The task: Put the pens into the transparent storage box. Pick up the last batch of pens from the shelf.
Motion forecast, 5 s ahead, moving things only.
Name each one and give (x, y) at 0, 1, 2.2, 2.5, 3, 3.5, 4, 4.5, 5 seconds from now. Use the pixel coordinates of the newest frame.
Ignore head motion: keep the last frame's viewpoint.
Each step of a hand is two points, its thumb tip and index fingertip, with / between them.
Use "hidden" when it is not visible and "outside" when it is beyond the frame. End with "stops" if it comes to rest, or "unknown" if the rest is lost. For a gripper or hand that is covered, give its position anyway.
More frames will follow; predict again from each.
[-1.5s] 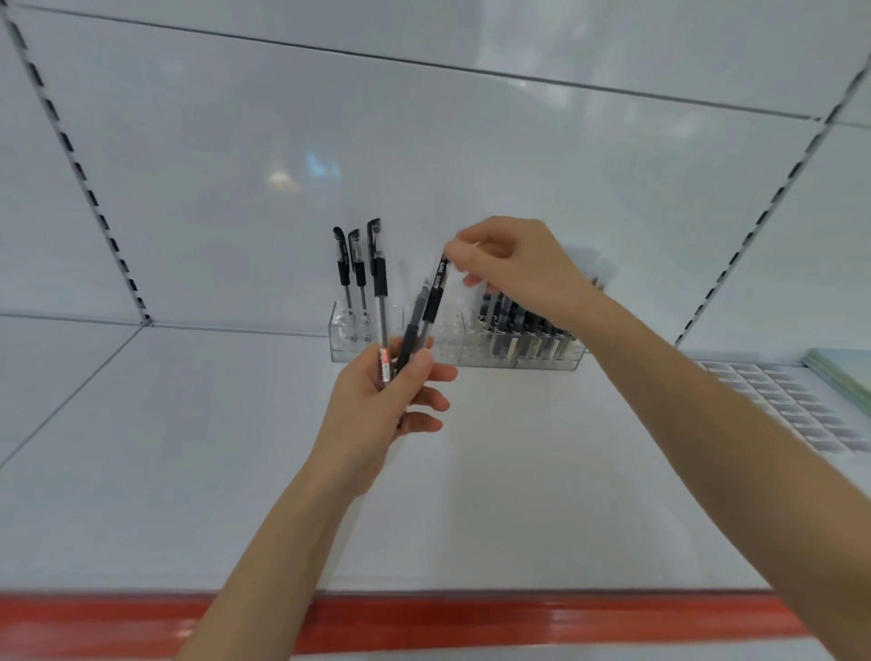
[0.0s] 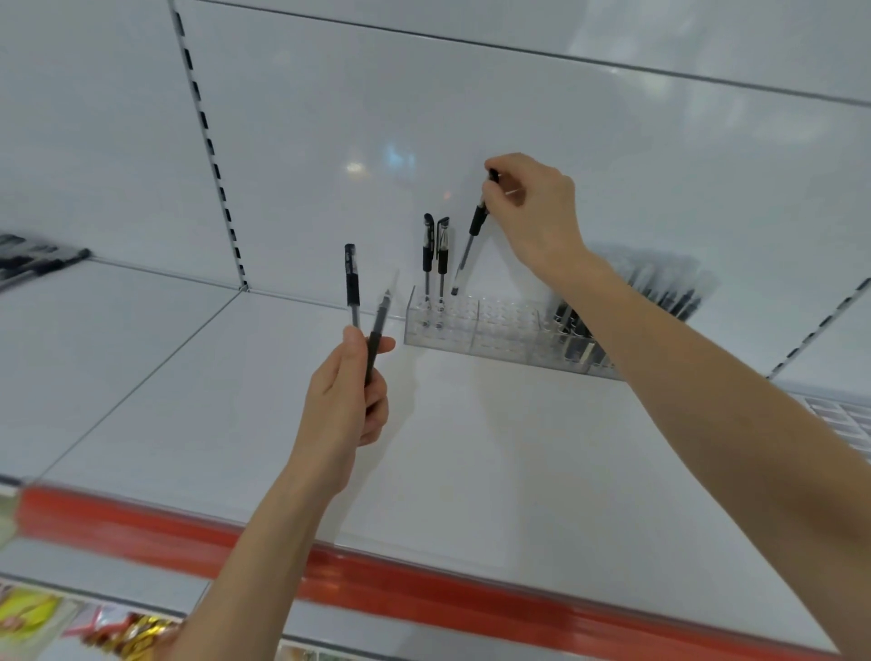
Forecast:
black-capped gel pen: (472, 233) (464, 270) (464, 270) (464, 270) (464, 270) (464, 270) (464, 270) (464, 270) hidden
clear-capped pen: (378, 330) (482, 308) (580, 284) hidden hidden hidden hidden hidden hidden
black-capped gel pen: (354, 311) (455, 300) (482, 309) (497, 306) (495, 239) (479, 273) (478, 275) (478, 275) hidden
left hand: (351, 323)/(397, 344) (452, 333)/(478, 341) (464, 339)/(489, 346) (484, 347)/(499, 344) (432, 420)/(412, 390) (434, 419)/(412, 388) (443, 422)/(412, 394) (85, 483)/(89, 456) outside
right hand: (496, 181)/(482, 169) (509, 235)/(507, 235) (595, 220)/(582, 230) (514, 258)/(514, 257) (507, 191)/(507, 180) (484, 230)/(483, 221) (491, 272)/(495, 248) (278, 378)/(283, 351) outside

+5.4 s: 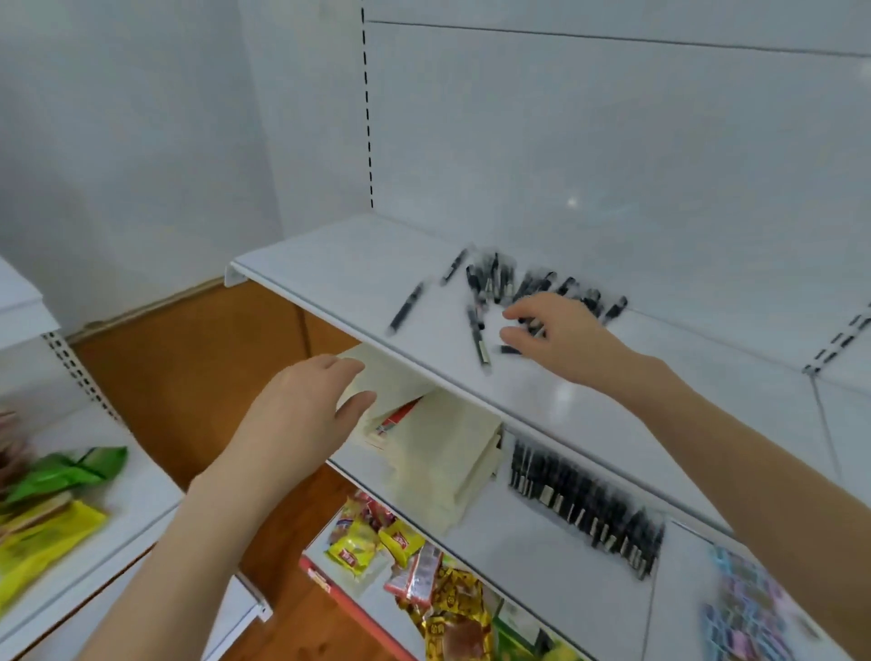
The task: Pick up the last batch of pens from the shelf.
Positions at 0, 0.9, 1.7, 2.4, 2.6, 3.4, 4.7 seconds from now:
bunch of black pens: (487, 279) (487, 279) (488, 286) (465, 267) (458, 266) (442, 194) outside
clear-capped pen: hidden (407, 260) (407, 260) (407, 260) (385, 270) (447, 184) hidden
left hand: (379, 380)/(373, 345) (461, 266)/(425, 276) (499, 283)/(487, 273) (471, 273)/(463, 255) (466, 270)/(448, 261) (472, 181)/(458, 187) unknown
right hand: (501, 324)/(499, 309) (525, 296)/(542, 312) (509, 279)/(525, 288) (427, 309)/(448, 316) (414, 329)/(431, 324) (503, 224)/(494, 228) unknown

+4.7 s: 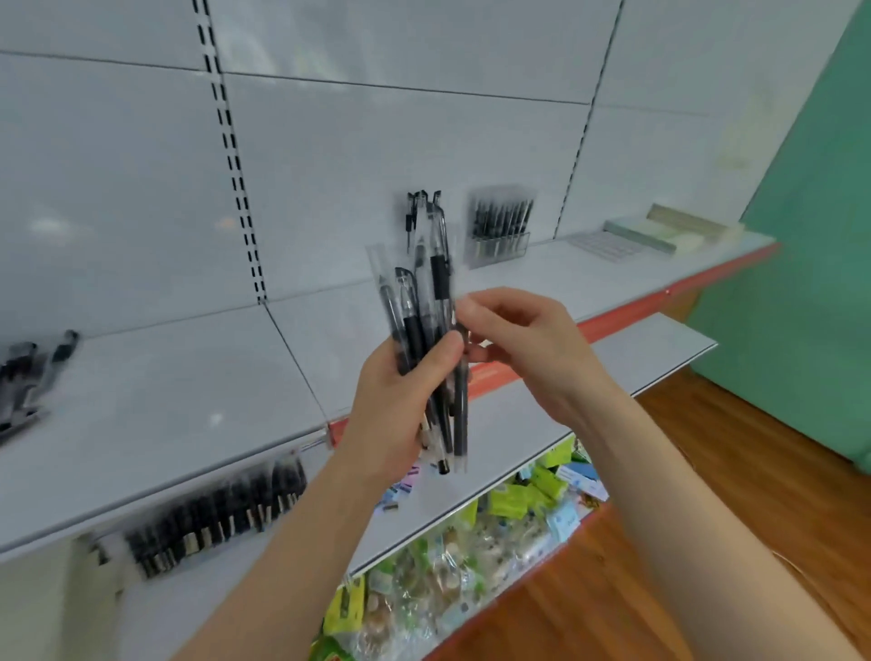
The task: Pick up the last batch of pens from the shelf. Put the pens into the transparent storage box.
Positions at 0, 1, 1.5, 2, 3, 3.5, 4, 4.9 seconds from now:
bunch of black pens: (426, 348) (474, 245) (490, 243) (484, 236) (471, 243) (470, 244) (478, 243) (466, 252)
clear-capped pen: (460, 382) (536, 191) (524, 191) (514, 204) hidden hidden hidden hidden
clear-capped pen: hidden hidden hidden hidden (478, 192) (471, 202) (468, 216) (493, 212)
black-capped gel pen: hidden hidden hidden hidden (468, 231) (469, 233) (481, 229) (473, 191)
left hand: (458, 333)/(467, 331) (476, 236)/(482, 236) (491, 236)/(490, 236) (488, 226)/(486, 228) (475, 235)/(474, 236) (473, 236)/(472, 238) (480, 234)/(480, 231) (464, 238)/(466, 238)
right hand: (451, 305)/(448, 313) (542, 170)/(545, 162) (508, 175)/(502, 173) (499, 188)/(491, 194) (493, 158)/(487, 152) (476, 166)/(469, 163) (479, 181)/(485, 193) (478, 161)/(477, 151)

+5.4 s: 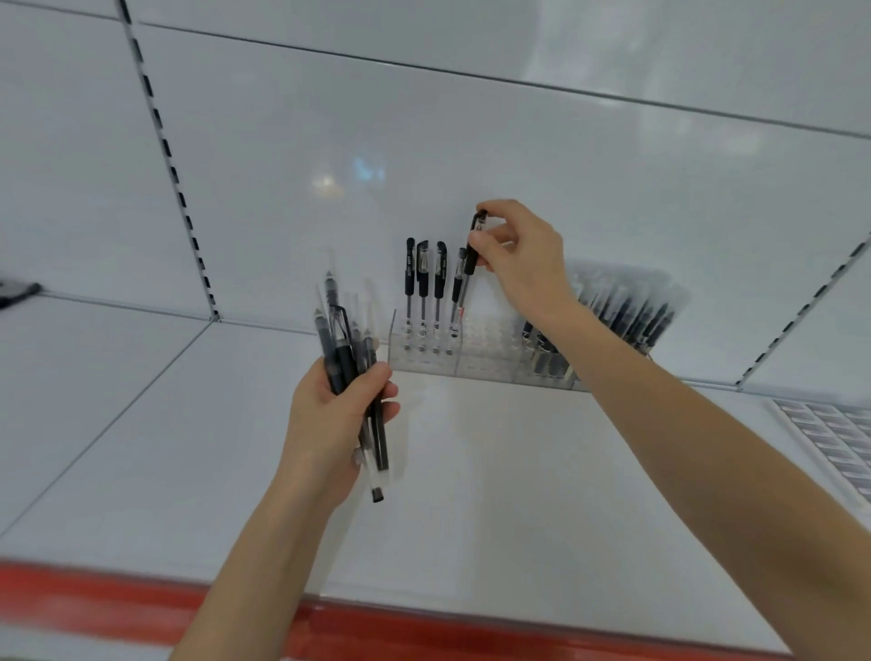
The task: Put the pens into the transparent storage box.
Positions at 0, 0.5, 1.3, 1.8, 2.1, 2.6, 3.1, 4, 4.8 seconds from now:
bunch of black pens: (354, 382) (341, 384) (347, 381) (389, 367) (404, 365) (411, 368) (436, 373) (421, 381) (431, 359)
black-capped gel pen: (467, 274) (469, 267) (411, 300) stops
clear-capped pen: hidden (367, 393) (381, 400) (543, 277) (551, 281) (539, 310) hidden hidden hidden
clear-capped pen: hidden hidden hidden (408, 364) (428, 372) (436, 374) (486, 357) (556, 289) hidden
black-capped gel pen: hidden hidden (346, 395) (393, 392) (404, 391) (410, 392) (441, 396) (427, 401) (451, 392)
left hand: (386, 361)/(383, 352) (370, 361)/(369, 352) (380, 363)/(380, 351) (420, 347)/(418, 350) (433, 353)/(433, 357) (439, 353)/(441, 359) (473, 359)/(477, 357) (438, 361)/(451, 369) (454, 361)/(459, 346)
right hand: (474, 230)/(474, 207) (484, 212)/(480, 205) (423, 250)/(426, 268) (567, 219)/(562, 214) (567, 223)/(563, 217) (551, 264)/(547, 270) (509, 276)/(507, 275) (582, 224)/(576, 216) (469, 317)/(470, 318)

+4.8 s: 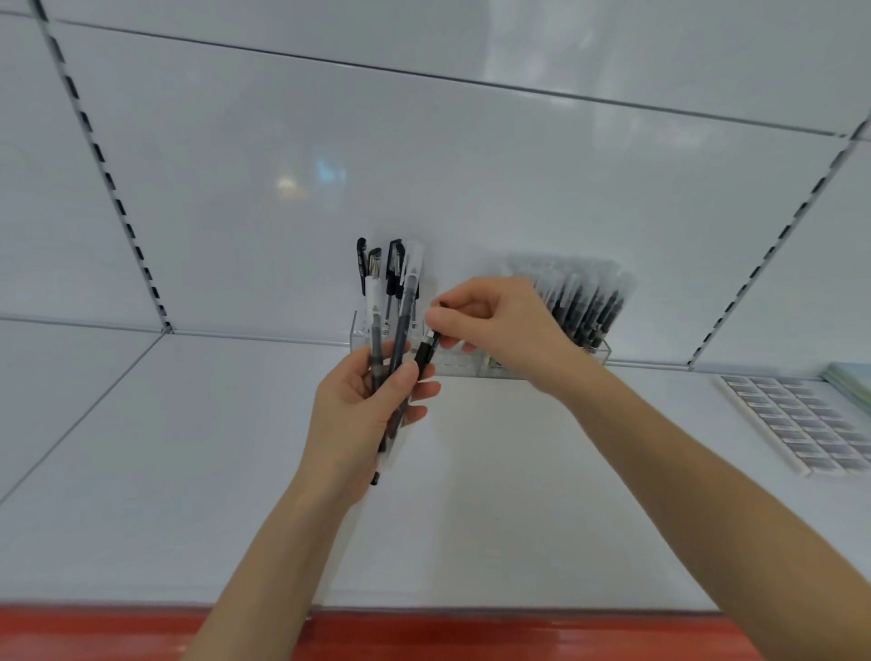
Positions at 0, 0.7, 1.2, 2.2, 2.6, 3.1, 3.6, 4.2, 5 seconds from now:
bunch of black pens: (389, 357) (278, 370) (307, 367) hidden hidden hidden hidden hidden hidden
black-capped gel pen: (408, 388) (393, 259) (392, 268) (391, 300) stops
clear-capped pen: (403, 327) (285, 344) (316, 343) (496, 251) (489, 265) (477, 302) (481, 312) (481, 312) hidden
clear-capped pen: (377, 358) (267, 386) (297, 385) (375, 359) (382, 359) (390, 360) (448, 339) (493, 286) hidden
left hand: (412, 358)/(416, 343) (296, 370)/(302, 358) (330, 372)/(330, 360) (395, 351)/(411, 351) (379, 355)/(406, 352) (388, 360)/(409, 364) (446, 368)/(452, 352) (429, 458)/(404, 415) (349, 447)/(335, 407)
right hand: (424, 313)/(425, 314) (398, 202)/(395, 196) (396, 213)/(404, 223) (516, 192)/(525, 186) (501, 213)/(508, 207) (490, 256)/(493, 261) (466, 264)/(463, 263) (503, 218)/(500, 216) (429, 299)/(423, 289)

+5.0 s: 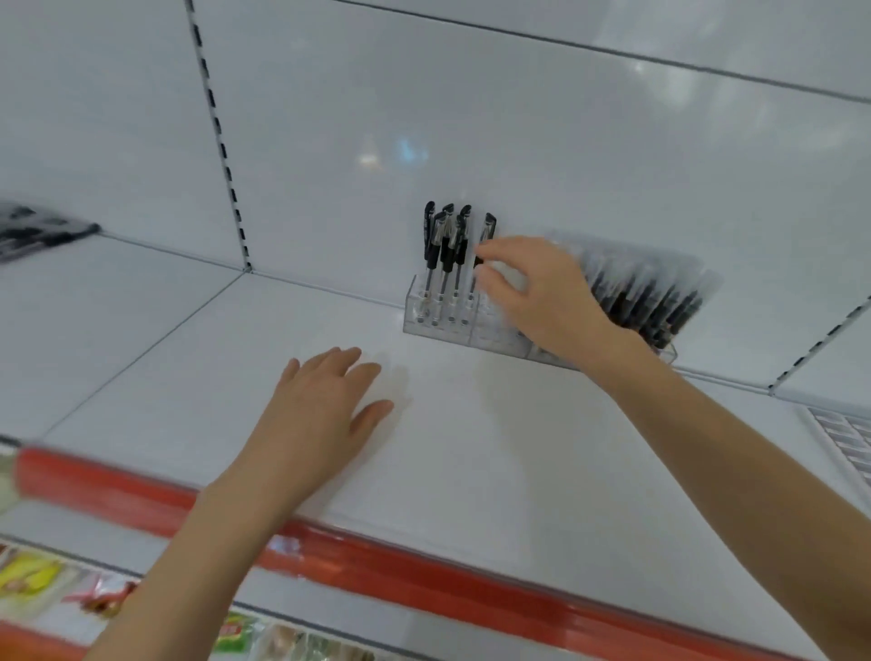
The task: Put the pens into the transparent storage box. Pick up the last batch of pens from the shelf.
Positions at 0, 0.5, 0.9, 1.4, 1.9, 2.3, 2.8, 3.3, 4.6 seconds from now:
left hand: (385, 399)/(377, 361) outside outside outside outside outside outside outside outside
right hand: (483, 268)/(478, 258) (100, 349)/(105, 314) outside outside outside outside outside outside/(13, 242) outside

